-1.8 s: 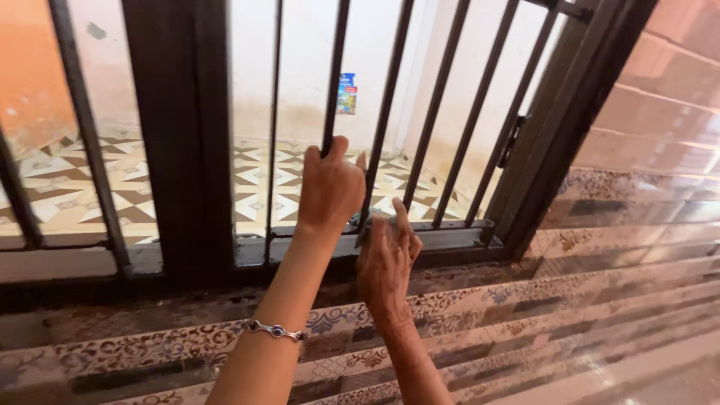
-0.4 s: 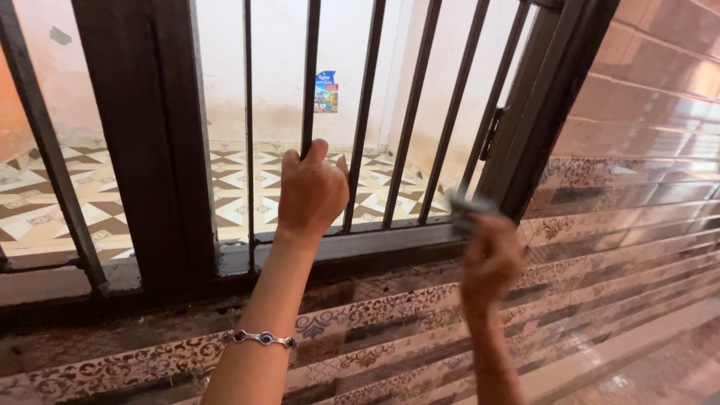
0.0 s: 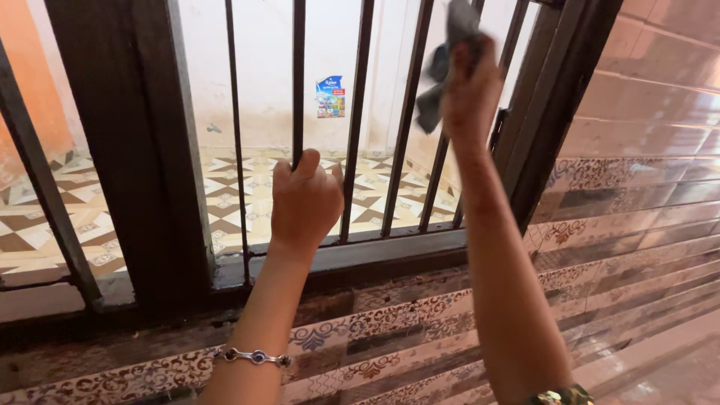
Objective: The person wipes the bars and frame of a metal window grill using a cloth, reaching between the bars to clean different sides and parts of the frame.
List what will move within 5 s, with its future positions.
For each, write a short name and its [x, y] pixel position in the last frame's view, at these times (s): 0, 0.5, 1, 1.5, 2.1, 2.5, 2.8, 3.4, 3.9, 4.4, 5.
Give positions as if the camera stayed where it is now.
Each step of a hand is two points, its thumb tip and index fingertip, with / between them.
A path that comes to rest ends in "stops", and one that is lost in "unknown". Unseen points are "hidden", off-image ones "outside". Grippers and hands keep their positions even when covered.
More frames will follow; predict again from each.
grey-blue cleaning cloth: [452, 51] [443, 78] [443, 99] [428, 154] [420, 190] [526, 118] [490, 43] [477, 106] [456, 201] [572, 36] [520, 102]
left hand: [343, 169]/[322, 196] [345, 169]/[317, 192] [401, 192]/[405, 174] [405, 200]/[399, 177] [418, 195]/[399, 168] [419, 199]/[399, 170] [419, 199]/[399, 174] [420, 197]/[401, 170] [425, 196]/[405, 168] [422, 194]/[403, 169] [418, 189]/[402, 165]
right hand: [459, 43]/[462, 37] [453, 78]/[449, 79] [461, 74]/[438, 95] [443, 140]/[423, 154] [417, 213]/[429, 187] [529, 136]/[536, 123] [486, 48]/[497, 37] [478, 117]/[483, 113] [460, 209]/[461, 198] [561, 66]/[577, 39] [507, 115]/[504, 116]

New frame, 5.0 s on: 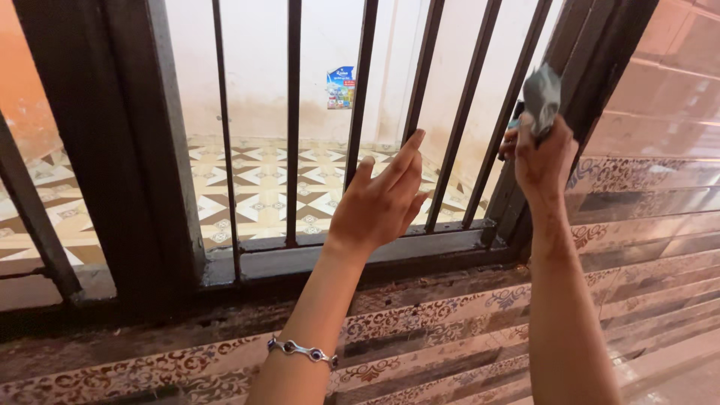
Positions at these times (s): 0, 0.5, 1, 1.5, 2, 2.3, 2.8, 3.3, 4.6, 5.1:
grey-blue cleaning cloth: [540, 99] [536, 140] [567, 89] [526, 215] [501, 242] [497, 239] [504, 244] [504, 258] [461, 250] [454, 246]
left hand: [425, 191]/[409, 165] [431, 190]/[412, 160] stops
right hand: [526, 113]/[523, 114] [527, 156]/[534, 176] [573, 78]/[568, 67] [516, 227]/[512, 206] [513, 240]/[513, 218] [520, 240]/[513, 214] [498, 242]/[510, 227] [493, 259]/[511, 245] [473, 259]/[456, 232] [464, 270]/[461, 232]

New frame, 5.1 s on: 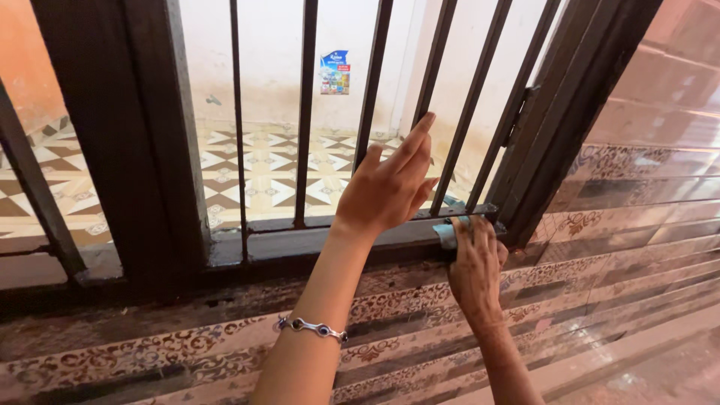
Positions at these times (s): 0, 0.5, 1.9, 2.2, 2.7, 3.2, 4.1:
grey-blue cleaning cloth: [450, 233] [417, 238] [466, 224] [478, 31] [458, 74] [436, 173] [393, 39]
left hand: [437, 178]/[416, 157] [410, 218]/[409, 181] [333, 233]/[296, 214] [340, 230]/[301, 216] [341, 224]/[293, 214] [345, 214]/[295, 213] [347, 205]/[306, 210]
right hand: [459, 257]/[457, 219] [417, 241]/[423, 222] [473, 219]/[468, 208] [468, 39]/[485, 13] [464, 64]/[452, 83] [434, 162]/[430, 170] [422, 10]/[413, 14]

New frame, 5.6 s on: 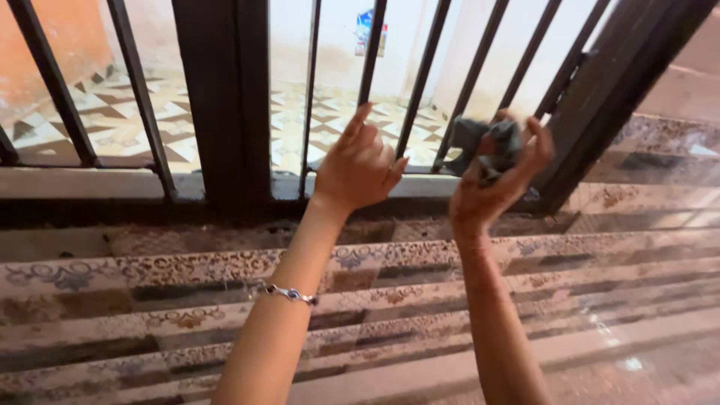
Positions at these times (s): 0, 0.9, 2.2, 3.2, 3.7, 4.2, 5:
grey-blue cleaning cloth: [486, 146] [414, 38] hidden [353, 143] [298, 9] [347, 48] [322, 157]
left hand: [410, 158]/[379, 158] [395, 157]/[375, 162] [285, 174]/[312, 145] [301, 178]/[305, 153] outside outside [309, 153]/[296, 139]
right hand: [495, 135]/[523, 119] [411, 39]/[428, 26] outside/[383, 9] [376, 168]/[381, 116] [356, 25]/outside [358, 63]/[362, 48] [356, 64]/[363, 67]

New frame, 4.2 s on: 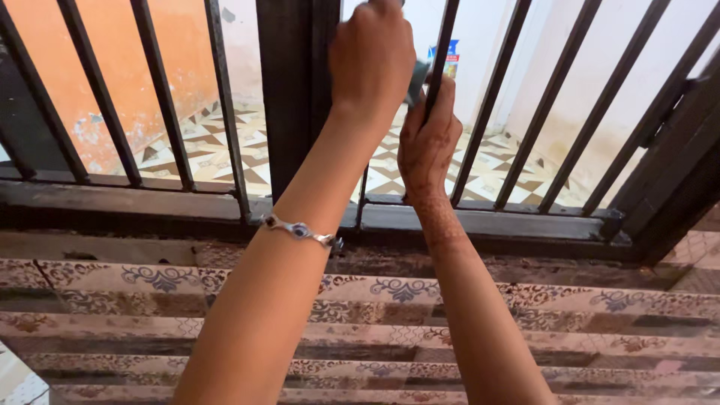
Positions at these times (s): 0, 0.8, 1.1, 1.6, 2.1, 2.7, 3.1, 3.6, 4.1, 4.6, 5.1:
grey-blue cleaning cloth: [414, 77] [384, 178] [368, 161] outside [328, 110] [333, 216] [226, 152] [285, 25] [271, 47] [251, 51] [253, 98]
left hand: [394, 12]/[387, 14] [372, 174]/[361, 161] [359, 182]/[351, 157] [370, 1]/outside [348, 133]/[335, 82] [324, 236]/[340, 198] [234, 168]/[215, 127] outside outside [242, 17]/[256, 46] [248, 74]/[263, 96]
right hand: [424, 90]/[428, 76] [422, 91]/[428, 93] [422, 94]/[427, 96] [422, 97]/[427, 99] [423, 96]/[425, 99] [323, 88]/[356, 29] [299, 87]/[323, 27] [313, 97]/[324, 48] [316, 99]/[322, 51] [318, 102]/[324, 54] [319, 103]/[323, 57]

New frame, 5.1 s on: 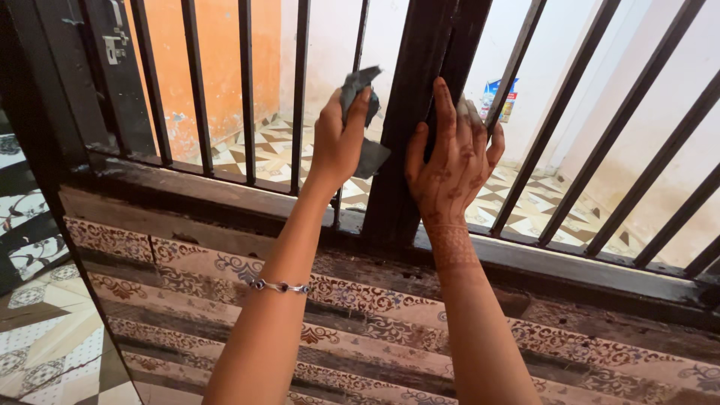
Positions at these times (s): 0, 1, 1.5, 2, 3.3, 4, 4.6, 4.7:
grey-blue cleaning cloth: [363, 113] [357, 139] [357, 150] [348, 128] [255, 200] [321, 198] [209, 194] [194, 191]
left hand: [367, 91]/[370, 112] [360, 121]/[362, 142] [360, 134]/[359, 146] [370, 159]/[346, 122] [259, 203]/[245, 196] [317, 211]/[318, 208] [227, 187]/[203, 190] [210, 183]/[184, 185]
right hand: [427, 123]/[443, 82] [427, 124]/[442, 84] [428, 126]/[443, 83] [420, 146]/[436, 105] [415, 157]/[431, 116] stops

